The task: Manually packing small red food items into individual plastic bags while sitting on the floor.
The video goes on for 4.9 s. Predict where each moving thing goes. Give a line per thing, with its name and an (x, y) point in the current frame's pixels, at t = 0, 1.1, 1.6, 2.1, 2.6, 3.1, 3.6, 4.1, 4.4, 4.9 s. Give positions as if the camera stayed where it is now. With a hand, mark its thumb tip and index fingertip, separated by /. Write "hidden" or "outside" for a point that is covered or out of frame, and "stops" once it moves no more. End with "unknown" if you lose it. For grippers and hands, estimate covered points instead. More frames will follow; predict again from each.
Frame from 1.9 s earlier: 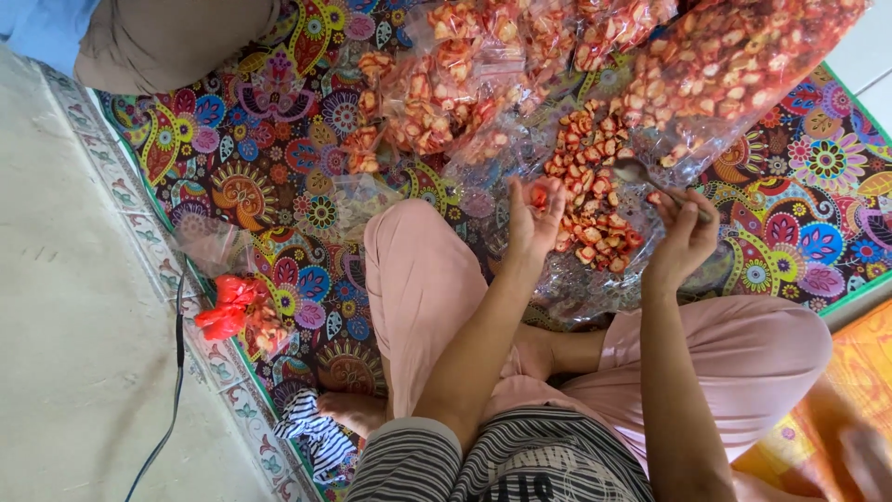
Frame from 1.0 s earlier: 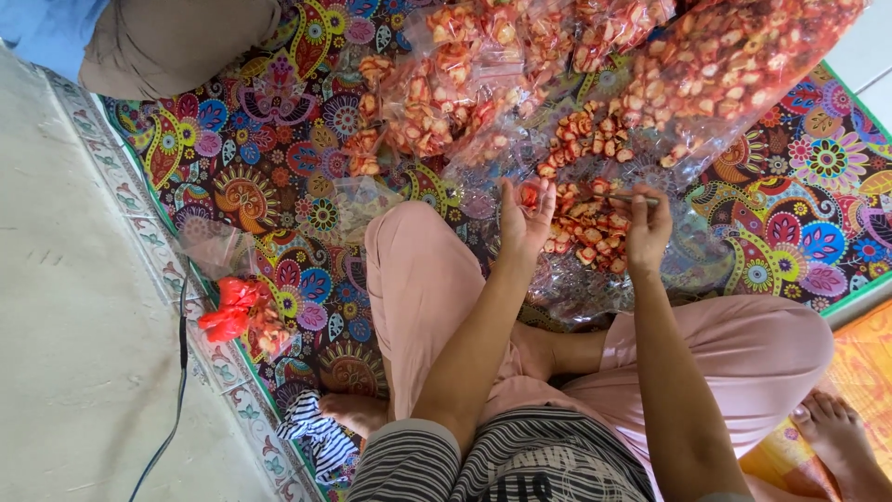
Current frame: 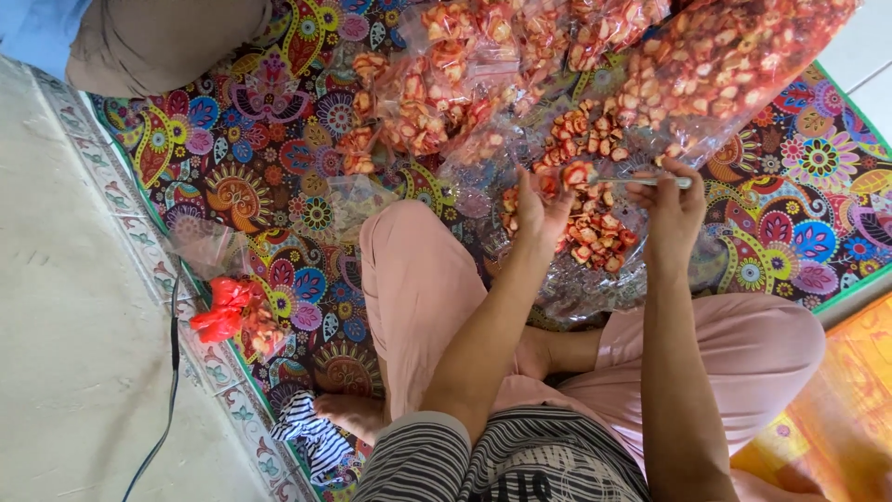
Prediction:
metal spoon: (620, 180) (640, 203) (592, 236) (609, 224) (662, 247) (669, 222) (654, 225) (628, 222) (638, 218) (624, 205)
small clear zip bag: (546, 187) (539, 173) (533, 170) (534, 177) (523, 181) (528, 181) (529, 181) (536, 183) (549, 190) (565, 197)
left hand: (514, 165)/(539, 175) (532, 154)/(544, 161) (539, 147)/(526, 153) (534, 159)/(527, 172) (517, 164)/(521, 172) (523, 165)/(520, 167) (524, 162)/(523, 167) (528, 161)/(525, 168) (542, 164)/(543, 173) (548, 166)/(567, 181)
right hand: (669, 176)/(669, 162) (692, 205)/(689, 193) (611, 234)/(608, 232) (650, 227)/(646, 219) (701, 231)/(699, 221) (720, 220)/(719, 206) (698, 229)/(699, 221) (670, 225)/(670, 217) (688, 223)/(692, 213) (655, 204)/(650, 194)

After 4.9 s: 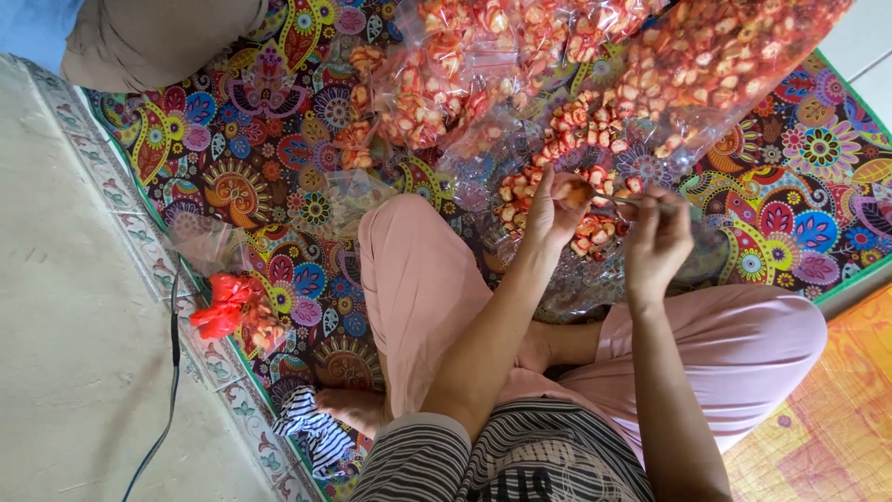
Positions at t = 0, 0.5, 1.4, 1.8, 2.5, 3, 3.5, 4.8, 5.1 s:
metal spoon: (622, 199) (651, 193) (635, 214) (624, 192) (607, 218) (583, 262) (590, 242) stops
small clear zip bag: (562, 192) (553, 188) (552, 187) (556, 187) (544, 174) (553, 184) (564, 184) (581, 177) (581, 176)
left hand: (544, 161)/(563, 176) (540, 158)/(545, 166) (535, 159)/(546, 173) (533, 157)/(551, 169) (540, 166)/(546, 164) (574, 186)/(566, 169) (589, 192)/(557, 145) (587, 177)/(578, 175) (572, 166)/(572, 169)
right hand: (653, 198)/(648, 188) (699, 213)/(693, 207) (678, 224)/(680, 217) (667, 197)/(667, 187) (593, 245)/(589, 239) (569, 199)/(577, 205) (590, 182)/(579, 176) (597, 184)/(596, 183) (598, 179)/(597, 181)

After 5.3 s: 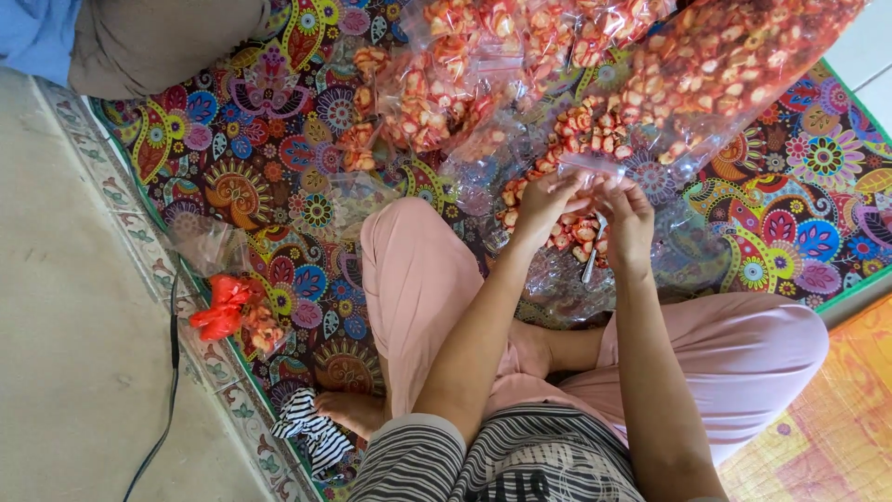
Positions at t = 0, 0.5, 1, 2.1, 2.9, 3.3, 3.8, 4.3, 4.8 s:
small clear zip bag: (588, 181) (589, 183) (591, 184) (585, 186) (588, 186) (541, 182) (329, 107) (349, 110) (349, 117)
left hand: (584, 174)/(582, 175) (588, 170)/(587, 170) (598, 175)/(592, 174) (589, 174)/(587, 171) (582, 167)/(579, 170) (524, 164)/(531, 163) (317, 99)/(320, 91) (372, 133)/(354, 111) (333, 173)/(331, 178)
right hand: (608, 179)/(603, 183) (620, 175)/(622, 179) (610, 173)/(609, 180) (603, 180)/(603, 185) (607, 184)/(605, 186) (640, 229)/(632, 214) (664, 238)/(655, 223) stops

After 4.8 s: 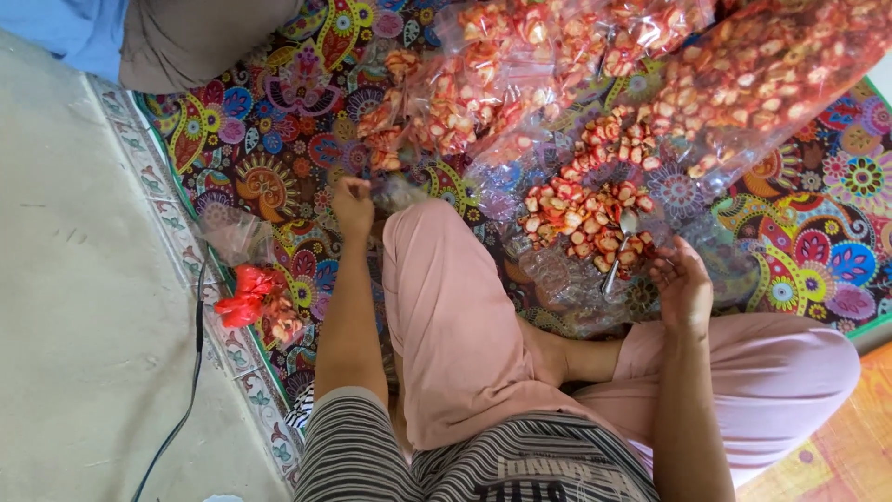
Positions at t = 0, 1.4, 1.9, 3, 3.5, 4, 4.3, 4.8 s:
small clear zip bag: hidden (425, 180) (575, 240) (693, 250) (660, 231) (617, 228) (621, 230) (627, 216)
spare empty clear plastic bags: (389, 195) (418, 183) (564, 247) (438, 173) (389, 203) stops
left hand: (364, 178)/(362, 182) (414, 171)/(412, 159) (578, 226)/(584, 220) (435, 169)/(405, 153) (471, 159)/(432, 149) (623, 240)/(613, 245) (626, 241)/(606, 248) (641, 249)/(617, 245)
right hand: (688, 251)/(680, 237) (674, 254)/(668, 243) (570, 252)/(584, 229) (725, 254)/(718, 255) (677, 241)/(680, 237) (617, 253)/(632, 237) (628, 254)/(633, 234) (638, 242)/(632, 231)

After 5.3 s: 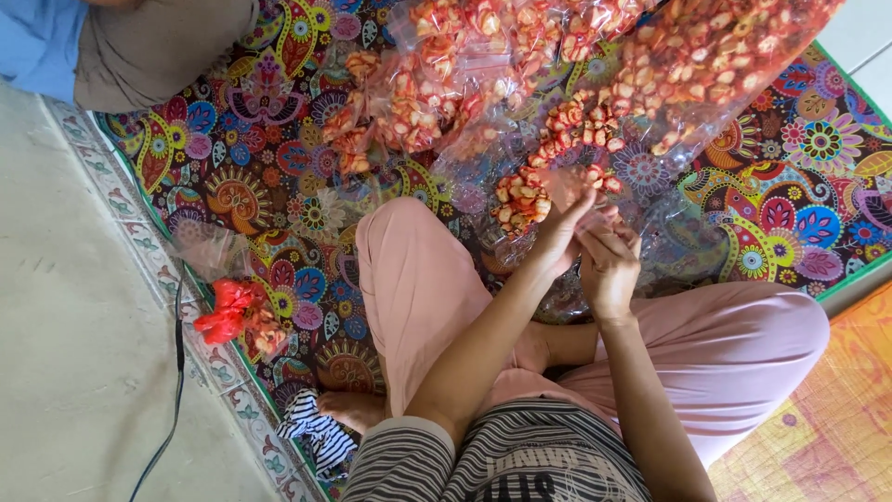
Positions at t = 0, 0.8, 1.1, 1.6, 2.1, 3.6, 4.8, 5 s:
metal spoon: (595, 241) (598, 237) (632, 225) (594, 219) (573, 229) (651, 245) (625, 203) (595, 206)
small clear zip bag: (574, 195) (513, 196) (501, 194) (496, 195) (493, 191) (507, 197) (558, 199) (562, 200)
left hand: (591, 188)/(593, 186) (523, 181)/(506, 171) (506, 181)/(493, 171) (482, 175)/(485, 166) (480, 174)/(483, 163) (494, 177)/(502, 176) (536, 169)/(563, 176) (540, 163)/(561, 182)
right hand: (583, 232)/(574, 234) (585, 267)/(603, 277) (637, 235)/(636, 242) (642, 216)/(637, 209) (599, 223)/(596, 221) (693, 228)/(697, 211) (663, 201)/(657, 182) (618, 216)/(601, 220)

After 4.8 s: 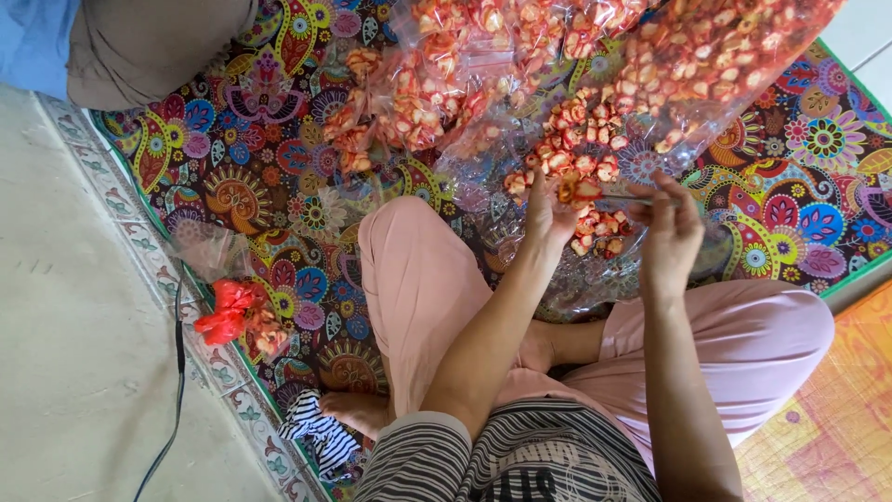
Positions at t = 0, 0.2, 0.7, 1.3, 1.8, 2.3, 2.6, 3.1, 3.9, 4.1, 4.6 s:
metal spoon: (624, 197) (595, 199) (629, 200) (607, 229) (602, 209) (631, 203) (596, 197) (578, 215) (575, 237) (575, 238) (571, 259)
small clear zip bag: (557, 195) (562, 195) (554, 189) (521, 197) (527, 195) (537, 196) (555, 196) (556, 193) (537, 183) (549, 188) (581, 205)
left hand: (534, 164)/(562, 172) (539, 159)/(560, 178) (533, 159)/(547, 171) (474, 171)/(518, 174) (492, 164)/(519, 174) (508, 167)/(533, 176) (521, 170)/(551, 178) (532, 161)/(553, 178) (546, 178)/(536, 173) (568, 196)/(551, 183) (567, 191)/(556, 182)
right hand: (664, 195)/(657, 175) (617, 211)/(601, 214) (680, 208)/(666, 202) (643, 225)/(634, 213) (641, 215)/(638, 204) (679, 202)/(675, 190) (634, 204)/(620, 192) (599, 233)/(575, 229) (577, 265)/(563, 249) (570, 269)/(565, 251) (601, 224)/(601, 221)

